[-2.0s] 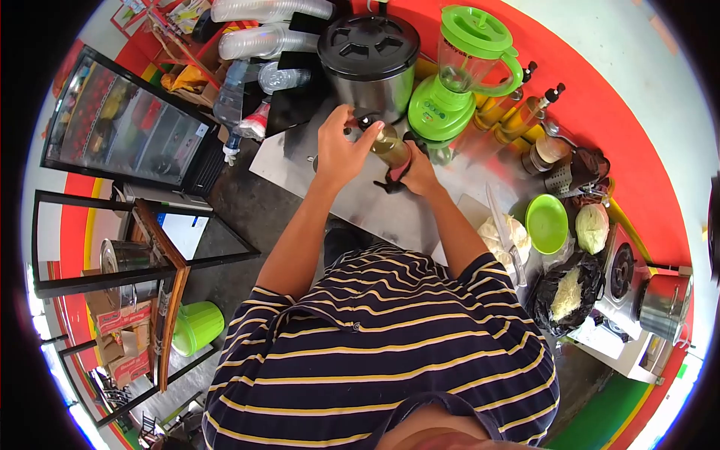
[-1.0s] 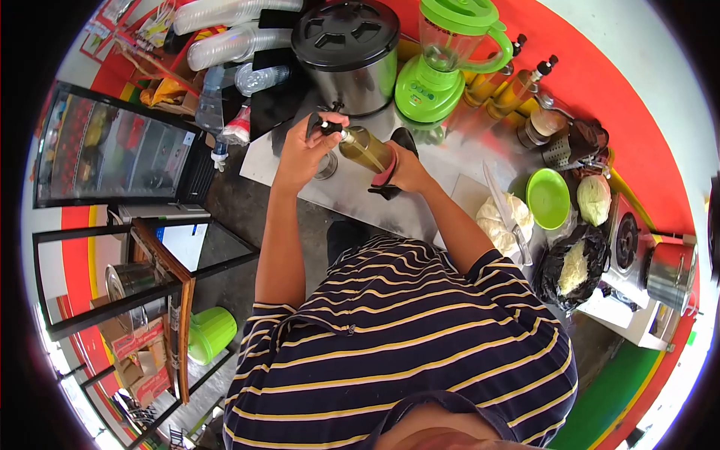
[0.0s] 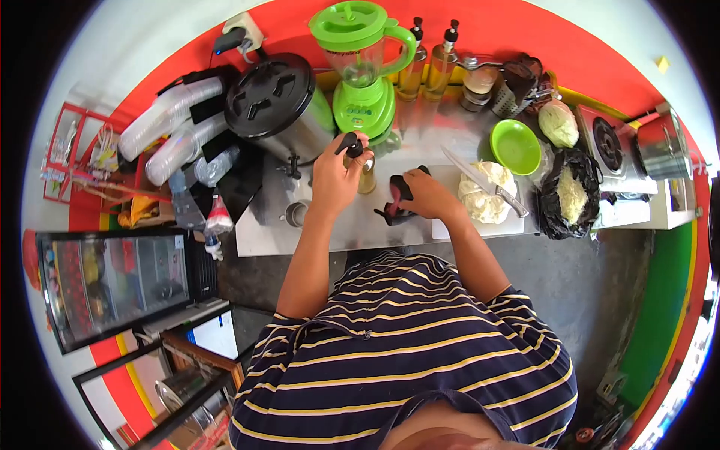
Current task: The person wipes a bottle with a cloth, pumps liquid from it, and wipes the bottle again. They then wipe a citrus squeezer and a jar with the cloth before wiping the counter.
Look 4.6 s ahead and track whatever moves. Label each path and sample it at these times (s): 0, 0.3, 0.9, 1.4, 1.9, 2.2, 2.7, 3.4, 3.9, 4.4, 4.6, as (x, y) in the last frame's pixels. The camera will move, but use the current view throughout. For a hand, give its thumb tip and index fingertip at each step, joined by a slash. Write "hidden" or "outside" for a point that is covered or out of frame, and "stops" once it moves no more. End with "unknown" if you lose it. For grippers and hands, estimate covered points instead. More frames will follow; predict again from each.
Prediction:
glass pump bottle of yellow syrup: (363, 170) (390, 150) (456, 98) (470, 94) (463, 87) (462, 83) stops
glass pump bottle of yellow syrup: (441, 65) (441, 65) (441, 65) (441, 65) (434, 58) (433, 59) (428, 58) (435, 69) stops
black and maroon cloth: (399, 200) (405, 203) (405, 203) (405, 203) (405, 203) (405, 203) (405, 203) (409, 200) (406, 196) (411, 147) (437, 145)
left hand: (371, 150)/(363, 138) (396, 139)/(389, 125) (465, 98)/(464, 79) (489, 79)/(484, 61) (454, 52)/(438, 36) (456, 46)/(443, 39) (450, 50)/(436, 43) (430, 177)/(423, 153) (416, 202)/(415, 177) (425, 146)/(426, 129) (448, 154)/(458, 150)
right hand: (401, 202)/(404, 184) (381, 164)/(393, 132) (431, 114)/(448, 85) (465, 100)/(476, 78) (466, 95)/(470, 67) (465, 93)/(469, 64) (458, 89)/(462, 60) (488, 138)/(488, 122) (534, 203)/(537, 202) (488, 234)/(514, 220) (487, 233)/(515, 217)

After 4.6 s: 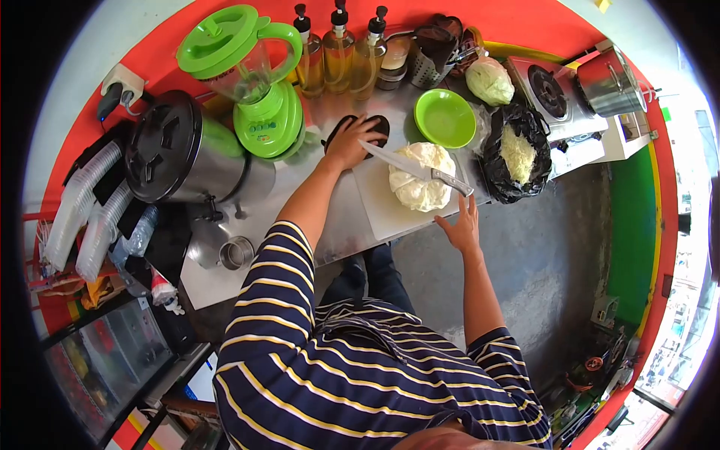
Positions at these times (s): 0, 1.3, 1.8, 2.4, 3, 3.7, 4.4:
black and maroon cloth: (360, 135) (302, 247) (335, 245) (412, 213) (443, 197) (407, 166) (372, 129)
white cutting board: (396, 200) (343, 182) (333, 178) (333, 178) (333, 178) (329, 201) (319, 206)
cut white cabbage: (422, 177) (358, 166) (337, 167) (337, 167) (337, 167) (326, 183) (301, 202)
large kitchen knife: (417, 169) (351, 155) (329, 159) (329, 159) (329, 159) (321, 179) (277, 224)
left hand: (374, 144)/(383, 136) (331, 251)/(306, 231) (357, 256)/(343, 237) (432, 225)/(433, 201) (368, 221)/(361, 215) (318, 237)/(290, 220) (294, 251)/(262, 238)
right hand: (436, 217)/(462, 192) (383, 210)/(391, 176) (392, 226)/(394, 199) (461, 235)/(461, 225) (430, 217)/(439, 189) (386, 187)/(377, 156) (346, 134)/(354, 106)

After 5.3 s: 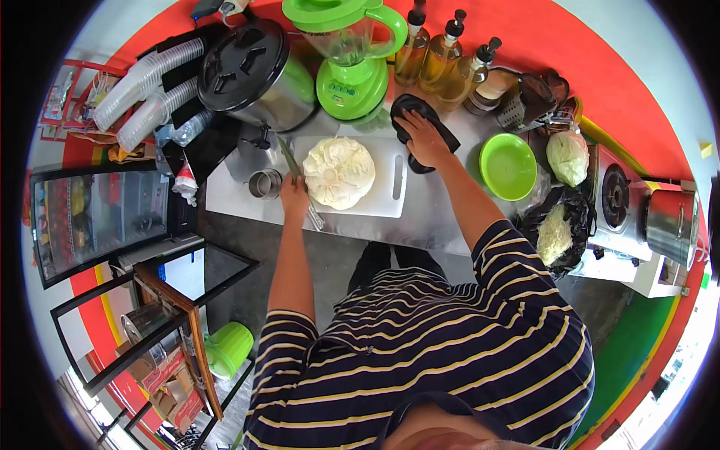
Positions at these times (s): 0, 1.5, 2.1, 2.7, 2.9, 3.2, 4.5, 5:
black and maroon cloth: (424, 130) (439, 195) (401, 146) (423, 145) (425, 145) (427, 145) (465, 147) (464, 176)
metal citrus squeezer: hidden hidden hidden (483, 58) (490, 58) (503, 51) (492, 144) (475, 193)
large kitchen knife: (299, 183) (307, 207) stops
left hand: (299, 177)/(296, 165) (443, 214)/(454, 189) (407, 160)/(409, 149) (428, 154)/(426, 138) (424, 157)/(428, 142) (422, 159)/(427, 143) (488, 162)/(490, 148) (478, 183)/(479, 168)
right hand: (408, 143)/(396, 117) (454, 208)/(452, 183) (493, 90)/(500, 77) (501, 65)/(499, 60) (507, 64)/(509, 56) (519, 55)/(522, 45) (502, 153)/(483, 147) (477, 207)/(470, 199)

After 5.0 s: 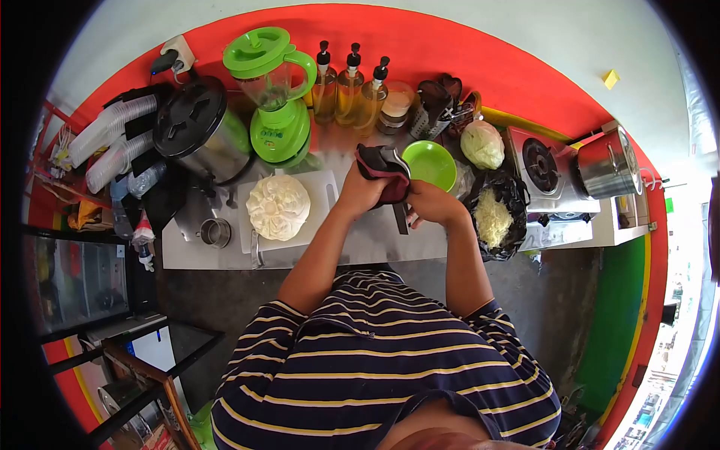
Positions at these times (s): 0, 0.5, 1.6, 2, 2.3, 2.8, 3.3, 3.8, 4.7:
black and maroon cloth: (382, 172) (366, 168) (365, 158) (390, 158) (387, 163) (392, 178) (390, 181) (386, 193) (326, 148)
metal citrus squeezer: (397, 186) (389, 183) (383, 158) (399, 134) (405, 145) (417, 169) (444, 164) (427, 162) (455, 185)
left hand: (396, 173)/(394, 163) (370, 162)/(370, 156) (369, 148)/(366, 138) (396, 151)/(402, 149) (389, 158)/(393, 164) (403, 179)/(401, 177) (396, 187)/(397, 179) (394, 176)/(399, 183) (330, 152)/(314, 137)
right hand: (402, 198)/(396, 196) (427, 183)/(427, 179) (386, 192)/(394, 180) (395, 183)/(398, 177) (422, 167)/(424, 176) (426, 154)/(432, 157) (450, 155)/(459, 153) (425, 162)/(435, 151) (476, 180)/(479, 180)

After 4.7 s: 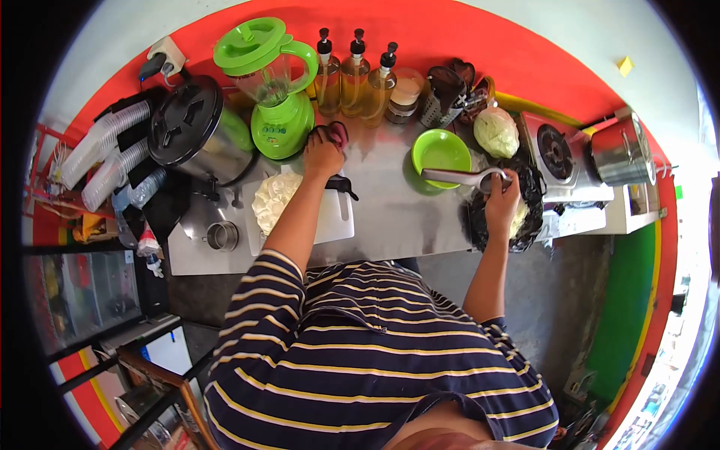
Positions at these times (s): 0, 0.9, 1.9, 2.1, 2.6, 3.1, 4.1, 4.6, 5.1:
black and maroon cloth: (333, 141) (394, 204) (376, 203) (383, 203) stops
metal citrus squeezer: (472, 179) (460, 187) (362, 159) (358, 159) (358, 159) (364, 157) (355, 143) (355, 143) (353, 162)
clear plastic jar of pale powder: (406, 88) (406, 88) (406, 88) (406, 88) (406, 84) (404, 87) (406, 102) (395, 129) (391, 150)
small clear jar with dark contents: (399, 112) (399, 112) (399, 112) (399, 112) (401, 107) (401, 114) (400, 127) (390, 154) (385, 174)
left hand: (338, 145)/(319, 130) (415, 223)/(416, 190) (370, 208)/(367, 185) (371, 202)/(363, 175) (364, 180)/(355, 164) (355, 164)/(351, 151) (396, 134)/(388, 114) (382, 157)/(375, 137) (366, 183)/(367, 157)
right hand: (494, 173)/(496, 172) (480, 184)/(482, 184) (375, 164)/(385, 163) (376, 171)/(391, 163) (396, 110)/(419, 76) (389, 104)/(417, 80) (397, 117)/(423, 87) (391, 150)/(407, 114) (389, 175)/(409, 135)

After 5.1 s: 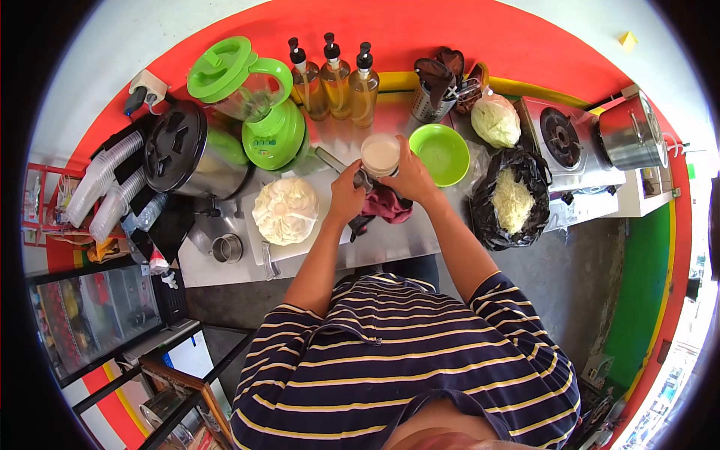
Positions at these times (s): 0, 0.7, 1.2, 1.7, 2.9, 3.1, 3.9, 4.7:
black and maroon cloth: (385, 206) (384, 211) (430, 216) (430, 222) (430, 222) (430, 222) (430, 222) (400, 215)
metal citrus squeezer: (342, 169) (350, 177) (348, 185) (412, 175) (467, 93) (453, 77) (440, 86) (440, 86)
left hand: (359, 187)/(359, 160) (341, 185)/(347, 159) (333, 182)/(344, 171) (382, 176)/(401, 154) (391, 172)/(383, 135) (390, 172)/(382, 134) (395, 172)/(370, 131) (393, 177)/(367, 140)
right hand: (382, 178)/(399, 134) (378, 232)/(373, 210) (436, 232)/(428, 217) (403, 193)/(418, 154) (447, 95)/(469, 91) (437, 75)/(460, 73) (424, 149)/(431, 148) (388, 239)/(388, 216)

